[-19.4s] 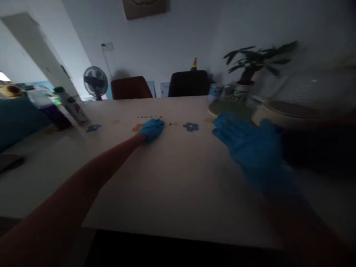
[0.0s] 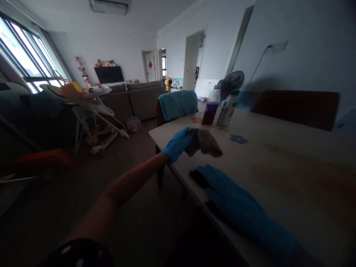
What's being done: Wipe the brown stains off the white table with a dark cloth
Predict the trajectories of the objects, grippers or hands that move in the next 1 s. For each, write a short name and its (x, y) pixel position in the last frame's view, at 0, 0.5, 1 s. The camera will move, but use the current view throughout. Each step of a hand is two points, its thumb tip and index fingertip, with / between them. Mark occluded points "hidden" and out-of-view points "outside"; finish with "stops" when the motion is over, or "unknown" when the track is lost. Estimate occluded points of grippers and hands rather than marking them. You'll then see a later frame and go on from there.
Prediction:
black cloth: (209, 193) (204, 178) hidden
gray-brown rag: (204, 142) (190, 133) (190, 133)
left hand: (190, 137)/(196, 136) (163, 133)/(163, 128) (163, 137)/(162, 131)
right hand: (206, 186)/(199, 170) (193, 166)/(188, 154) unknown

